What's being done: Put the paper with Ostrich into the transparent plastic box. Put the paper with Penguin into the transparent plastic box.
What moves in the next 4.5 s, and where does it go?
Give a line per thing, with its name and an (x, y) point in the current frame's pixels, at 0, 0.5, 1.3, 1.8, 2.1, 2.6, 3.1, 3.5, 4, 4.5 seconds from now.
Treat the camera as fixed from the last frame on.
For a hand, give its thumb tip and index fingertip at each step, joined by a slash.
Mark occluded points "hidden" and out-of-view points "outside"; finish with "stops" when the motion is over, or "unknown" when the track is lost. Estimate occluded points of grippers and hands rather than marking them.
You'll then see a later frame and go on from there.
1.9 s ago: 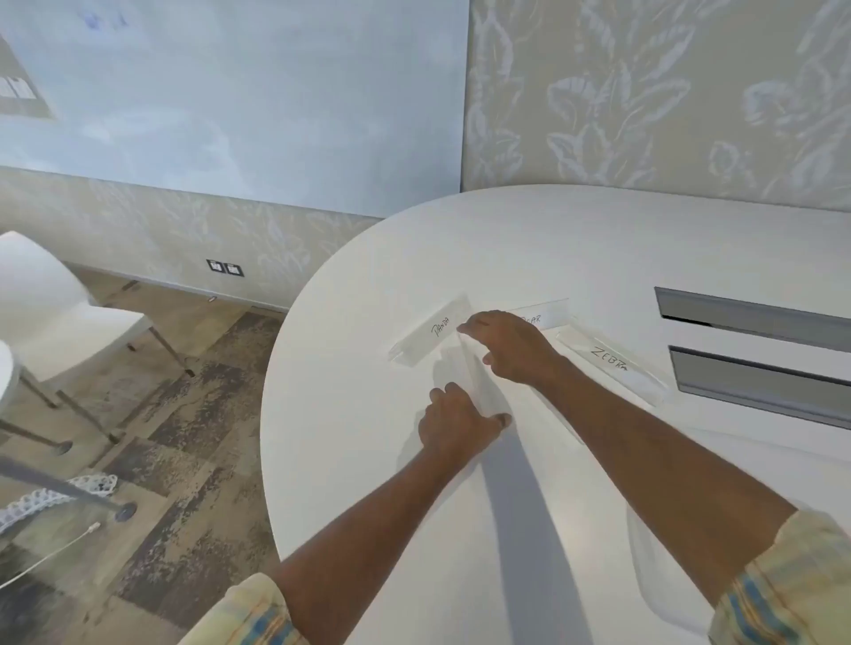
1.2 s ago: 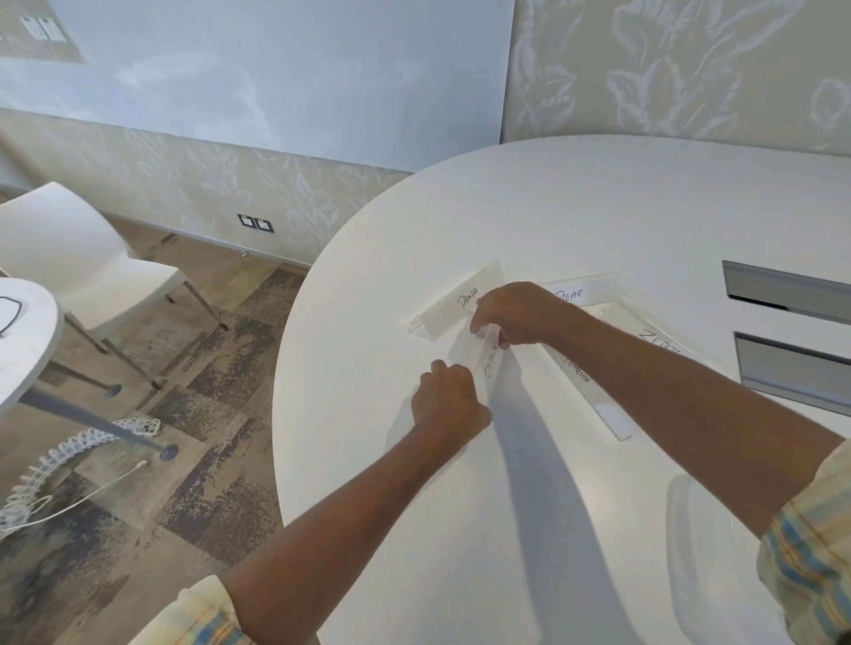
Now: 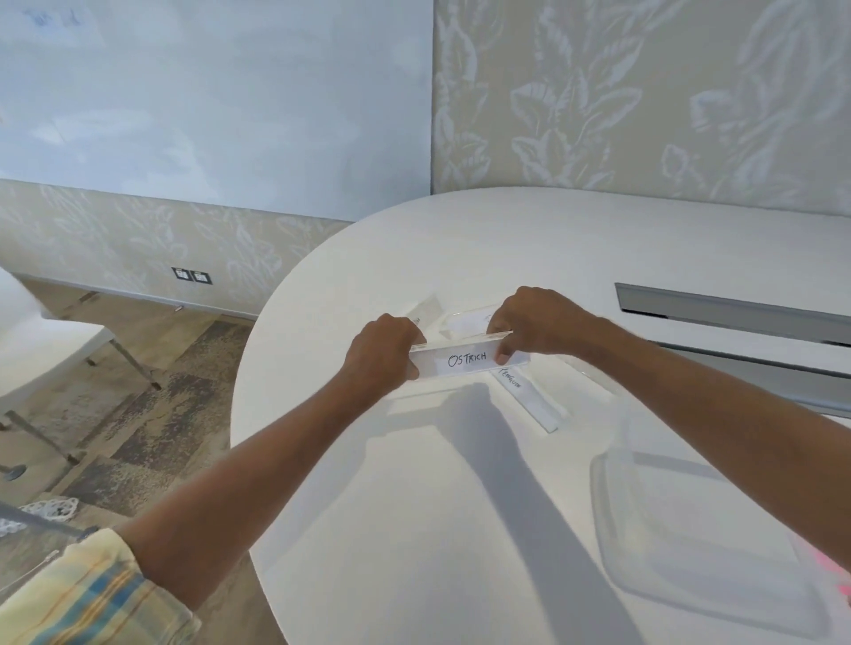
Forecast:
Ostrich paper name card: (461, 358) (619, 374) (737, 463) (717, 478) (708, 488) (702, 487) stops
left hand: (406, 374)/(422, 351) (545, 369)/(567, 343) (673, 450)/(679, 421) (650, 453)/(663, 446) (652, 457)/(668, 457) (652, 450)/(662, 452) (664, 415)/(669, 392) (529, 353)/(541, 330) (481, 349)/(505, 338) (480, 344)/(505, 343)
right hand: (505, 360)/(504, 345) (674, 389)/(664, 364) (793, 489)/(794, 457) (767, 495)/(760, 459) (759, 508)/(755, 475) (753, 507)/(754, 482) (718, 421)/(733, 420) (581, 354)/(592, 348) (534, 397)/(552, 379) (537, 401)/(553, 392)

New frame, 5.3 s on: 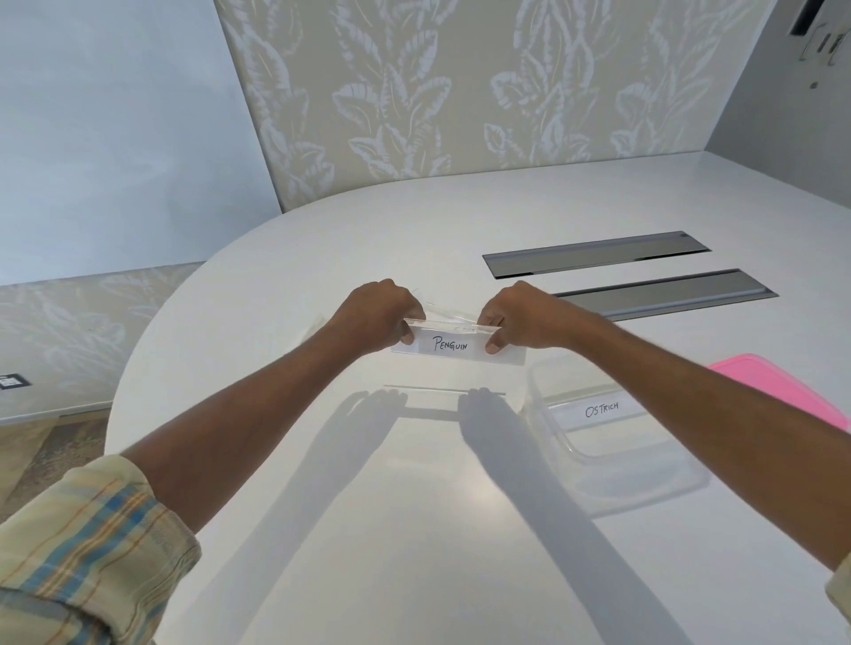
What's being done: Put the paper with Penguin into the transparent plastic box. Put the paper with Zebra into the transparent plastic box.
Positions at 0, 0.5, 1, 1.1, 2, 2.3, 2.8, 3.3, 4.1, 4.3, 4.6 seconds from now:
Penguin paper name card: (452, 343) (545, 333) (620, 382) (622, 398) (612, 442) stops
Zebra paper name card: (468, 329) (468, 329) (468, 329) (468, 329) (468, 329) (468, 329) (468, 329) (468, 329) (474, 329) (478, 326) (496, 316)
left hand: (390, 327)/(417, 323) (486, 329)/(502, 314) (572, 385)/(571, 357) (578, 405)/(573, 376) (569, 433)/(576, 421) (593, 444)/(587, 416) (521, 346)/(520, 332) (443, 310)/(453, 293) (440, 318)/(454, 307) (441, 317)/(455, 307) (449, 305)/(466, 301)
right hand: (494, 352)/(490, 335) (596, 339)/(581, 321) (667, 381)/(646, 357) (669, 396)/(646, 372) (656, 435)/(634, 417) (656, 432)/(629, 404) (567, 338)/(564, 322) (500, 312)/(502, 298) (501, 343)/(503, 329) (508, 339)/(508, 324) (533, 328)/(527, 310)

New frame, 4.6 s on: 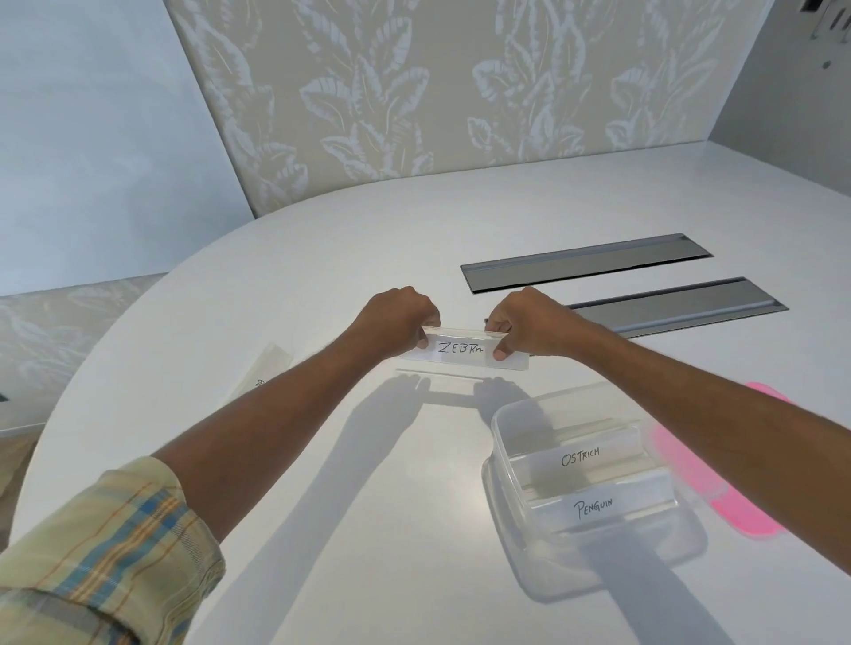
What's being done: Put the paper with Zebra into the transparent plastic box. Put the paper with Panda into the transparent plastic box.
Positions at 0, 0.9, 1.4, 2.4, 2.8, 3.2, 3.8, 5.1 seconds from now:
Zebra paper name card: (461, 347) (593, 398) (596, 442) (578, 452) stops
Panda paper name card: (263, 374) (263, 374) (263, 374) (263, 374) (263, 374) (263, 374) (251, 397) (309, 386)
left hand: (408, 335)/(428, 330) (535, 401)/(540, 368) (551, 449)/(550, 417) (523, 401)/(517, 380) (346, 390)/(341, 377) (220, 416)/(206, 398) (222, 428)/(210, 436) (243, 411)/(251, 385)
right hand: (503, 361)/(497, 339) (643, 399)/(618, 369) (645, 442)/(619, 417) (560, 398)/(552, 378) (402, 383)/(400, 365) (283, 391)/(278, 373) (267, 382)/(246, 363) (347, 377)/(334, 361)

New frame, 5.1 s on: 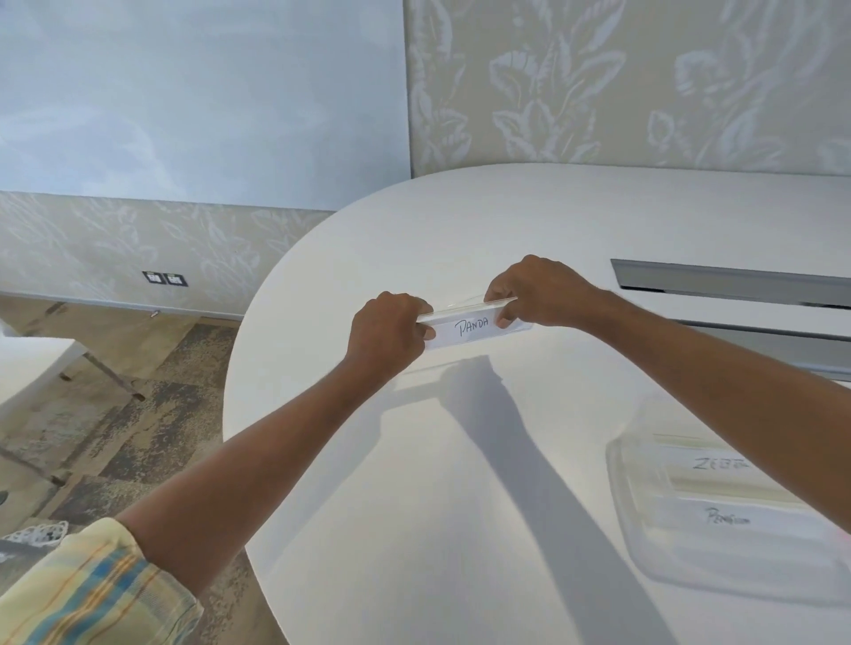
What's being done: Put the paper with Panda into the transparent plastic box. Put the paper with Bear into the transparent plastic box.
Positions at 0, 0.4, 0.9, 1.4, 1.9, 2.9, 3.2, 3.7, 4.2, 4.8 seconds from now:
Panda paper name card: (469, 323) (581, 343) (754, 419) (765, 484) (746, 510) stops
left hand: (425, 325)/(431, 306) (528, 338)/(540, 322) (681, 404)/(684, 402) (713, 475)/(705, 440) (698, 505)/(694, 475) (607, 371)/(602, 361) (516, 332)/(514, 319) (472, 316)/(459, 302) (460, 319)/(455, 317) (467, 312)/(475, 297)
right hand: (510, 324)/(500, 307) (626, 351)/(614, 327) (805, 434)/(790, 401) (822, 505)/(807, 471) (806, 522)/(781, 486) (682, 360)/(683, 352) (593, 312)/(597, 304) (527, 300)/(522, 278) (522, 304)/(506, 290) (546, 303)/(533, 288)

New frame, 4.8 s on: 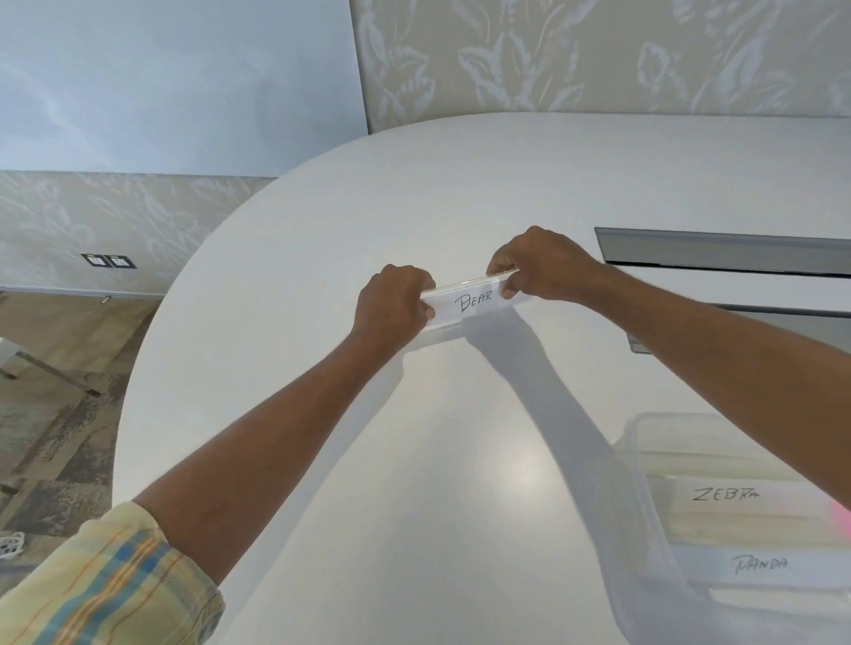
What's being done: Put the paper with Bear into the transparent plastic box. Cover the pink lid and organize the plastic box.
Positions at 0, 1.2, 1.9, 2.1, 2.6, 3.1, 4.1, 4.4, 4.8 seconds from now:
Bear paper name card: (469, 299) (769, 430) (806, 480) (791, 490) (747, 497) stops
pink plastic lid: (842, 519) (842, 519) (842, 519) (842, 519) (842, 519) (842, 519) (842, 519) (842, 519) outside
left hand: (419, 309)/(429, 288) (677, 430)/(684, 402) (714, 469)/(722, 427) (707, 476)/(716, 430) (678, 497)/(677, 456) (669, 496)/(675, 455) outside outside outside
right hand: (516, 292)/(501, 273) outside/(813, 391) outside outside/(837, 446) (807, 502)/(781, 458) (791, 497)/(766, 454) outside outside outside

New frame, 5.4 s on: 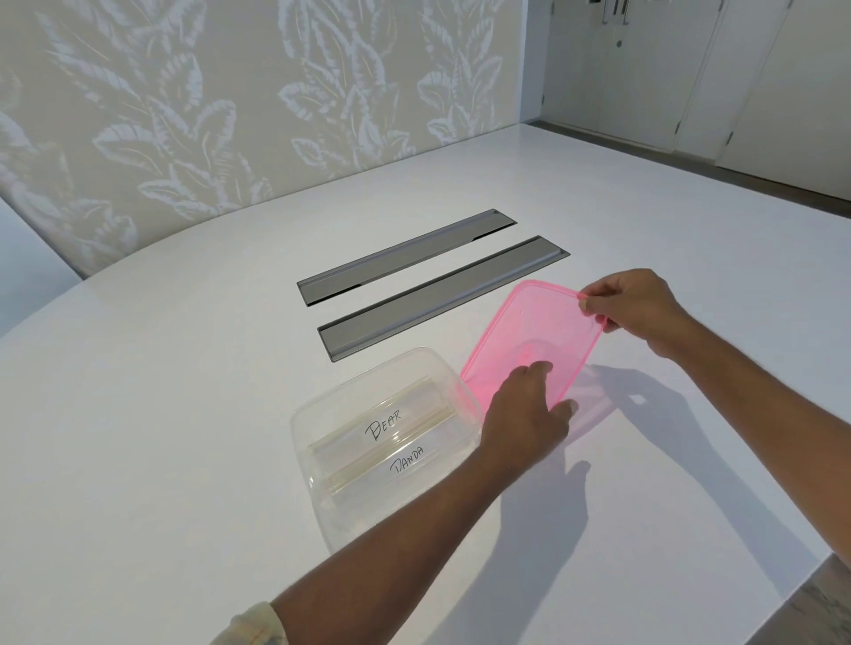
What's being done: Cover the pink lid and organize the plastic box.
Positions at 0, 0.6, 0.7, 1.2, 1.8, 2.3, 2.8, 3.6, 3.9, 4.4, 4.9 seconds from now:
pink plastic lid: (535, 348) (498, 331) (479, 325) (410, 330) (401, 374) (395, 408) (397, 413) (400, 413) stops
left hand: (572, 396)/(547, 360) (458, 251)/(471, 291) (443, 253)/(457, 290) (369, 338)/(380, 335) (300, 402)/(316, 400) (299, 435)/(308, 438) (302, 443)/(295, 428) (294, 397)/(302, 411) (296, 395)/(306, 406) (295, 393)/(305, 406) (296, 388)/(304, 405)
right hand: (587, 308)/(584, 303) (502, 272)/(493, 267) (483, 293)/(473, 289) (418, 342)/(418, 301) (460, 335)/(466, 348) (450, 364)/(452, 370) (450, 365)/(450, 368) (435, 348)/(440, 354) (394, 332)/(436, 358) (403, 328)/(434, 353) (394, 327)/(425, 351)

